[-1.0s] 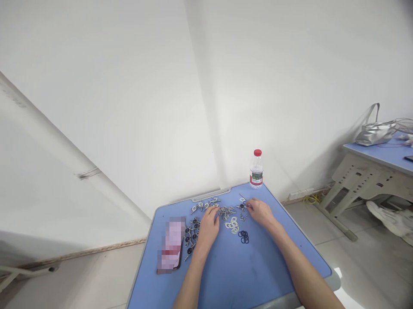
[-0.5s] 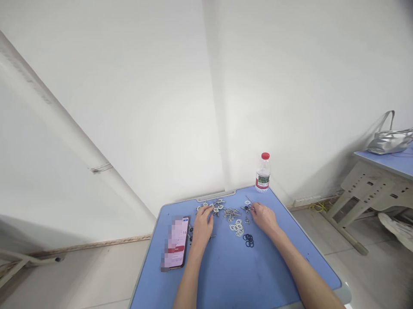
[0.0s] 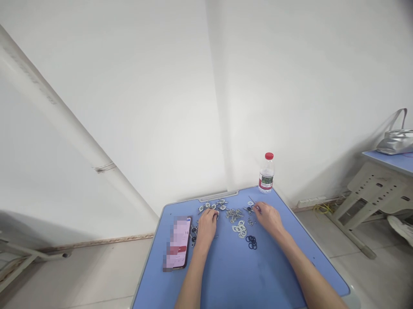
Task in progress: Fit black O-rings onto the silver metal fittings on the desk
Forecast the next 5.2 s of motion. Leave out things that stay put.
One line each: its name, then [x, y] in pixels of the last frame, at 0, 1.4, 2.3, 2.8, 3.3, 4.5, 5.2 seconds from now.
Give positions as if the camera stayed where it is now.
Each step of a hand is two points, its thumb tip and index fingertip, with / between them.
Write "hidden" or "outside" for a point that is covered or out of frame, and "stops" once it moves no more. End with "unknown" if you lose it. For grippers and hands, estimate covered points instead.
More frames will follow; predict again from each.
small red screwdriver: hidden [238, 228] [233, 235] [233, 235] [232, 234] [235, 228] [235, 227]
silver fitting with black centre: [216, 214] [233, 246] [234, 247] [234, 247] [234, 246] stops
left hand: [215, 214]/[219, 215] [234, 251]/[234, 245] [237, 253]/[236, 247] [236, 250]/[237, 245] [236, 251]/[237, 249] [236, 249]/[237, 244] [237, 249]/[237, 244]
right hand: [255, 207]/[254, 210] [237, 223]/[242, 227] [236, 233]/[237, 238] [233, 236]/[232, 236] [235, 235]/[224, 233] [240, 223]/[236, 225] [239, 224]/[233, 220]

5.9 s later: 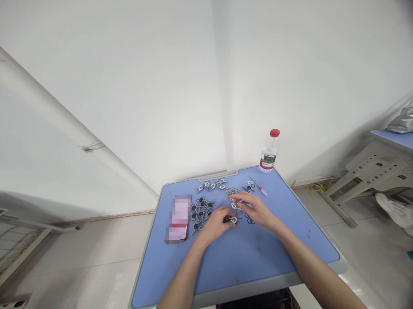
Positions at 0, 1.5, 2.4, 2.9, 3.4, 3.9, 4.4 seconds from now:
small red screwdriver: [234, 205] [234, 205] hidden hidden hidden [258, 198] [233, 209]
right hand: [238, 202]/[228, 198] [239, 203]/[229, 196] [239, 215]/[239, 218] [250, 198]/[249, 202] [252, 195]/[250, 196] [255, 182]/[250, 189] [236, 204]/[233, 213]

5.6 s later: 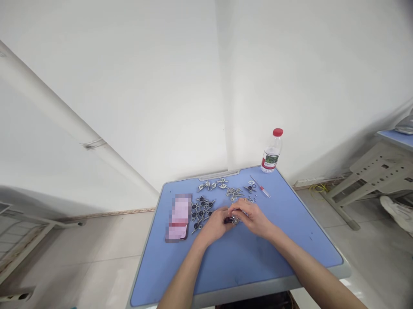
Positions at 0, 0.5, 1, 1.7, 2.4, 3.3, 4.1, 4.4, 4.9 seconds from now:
silver oval ring plate: hidden hidden hidden hidden hidden [235, 220] [236, 219] [234, 218] [229, 214]
left hand: [233, 225]/[236, 222] [234, 225]/[238, 222] [233, 225]/[239, 222] [233, 225]/[238, 223] [229, 225]/[232, 226] [230, 225]/[239, 220] [233, 224]/[241, 219] [232, 224]/[240, 219] [227, 218]/[234, 214]
right hand: [234, 211]/[229, 214] [234, 210]/[225, 203] [234, 211]/[225, 205] [237, 208]/[228, 200] [237, 220]/[235, 224] [244, 204]/[241, 205] [255, 196]/[254, 198] stops

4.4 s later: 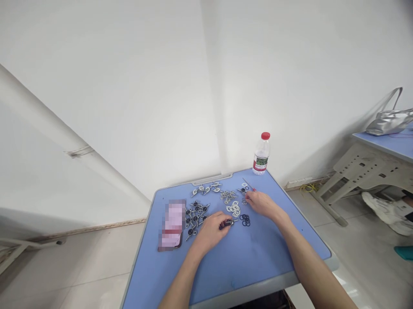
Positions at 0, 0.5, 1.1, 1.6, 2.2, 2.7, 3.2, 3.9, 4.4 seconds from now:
silver oval ring plate: [229, 221] [224, 217] [225, 215] [238, 198] hidden hidden hidden hidden hidden
left hand: [227, 227]/[234, 222] [222, 221]/[228, 217] [224, 218]/[227, 222] [223, 215]/[226, 216] [230, 229]/[232, 222] [230, 225]/[234, 222] [229, 225]/[234, 223] [228, 225]/[232, 223] [227, 224]/[231, 221]
right hand: [248, 199]/[248, 201] [247, 197]/[245, 200] [228, 215]/[231, 219] [241, 197]/[240, 202] [238, 203]/[239, 207] [238, 214]/[235, 218] [238, 216]/[236, 222] stops

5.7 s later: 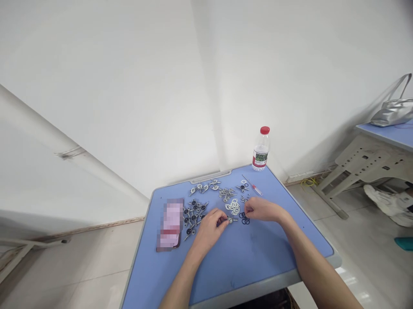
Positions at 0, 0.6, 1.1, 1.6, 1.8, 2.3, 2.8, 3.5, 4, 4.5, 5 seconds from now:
silver fitting with black centre: [230, 221] [229, 221] [229, 221] [230, 220] [228, 222] [195, 206] [193, 212] [187, 205] hidden hidden hidden
silver fitting with black centre: hidden hidden hidden hidden hidden hidden hidden [191, 192] [191, 192] [190, 190] [210, 205]
small silver metal insert: [230, 220] [222, 211] [220, 200] hidden hidden hidden hidden hidden hidden hidden hidden
left hand: [226, 221]/[228, 222] [219, 212]/[219, 216] [217, 201]/[219, 203] [230, 222]/[230, 213] [231, 228]/[233, 221] [199, 206]/[200, 203] [195, 214]/[198, 212] [189, 203]/[191, 200] [189, 196]/[192, 189] [189, 194]/[192, 190] [210, 207]/[213, 202]
right hand: [251, 215]/[250, 220] [241, 204]/[241, 208] [240, 203]/[240, 207] [240, 204]/[239, 208] [239, 205]/[239, 209] [239, 205]/[239, 210] [240, 205]/[240, 210] [241, 202]/[239, 206] [240, 200]/[239, 203] stops

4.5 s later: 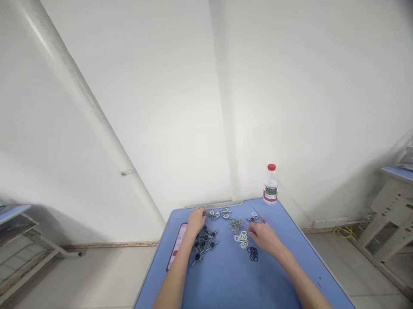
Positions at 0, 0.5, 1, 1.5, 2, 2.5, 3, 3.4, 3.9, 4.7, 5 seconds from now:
small red screwdriver: hidden hidden [260, 237] [241, 238] [236, 240] [235, 242] stops
silver fitting with black centre: [206, 213] [222, 227] [237, 256] stops
left hand: [204, 216]/[207, 214] [221, 230]/[225, 226] [236, 260]/[241, 256] stops
right hand: [252, 231]/[250, 234] [250, 229]/[249, 233] [253, 214]/[254, 226] [241, 226]/[242, 237] [237, 234]/[238, 244] [236, 241]/[235, 244] [237, 239]/[233, 245] [237, 242]/[231, 244] [236, 240]/[236, 243] [236, 238]/[228, 238] [236, 239]/[227, 233]

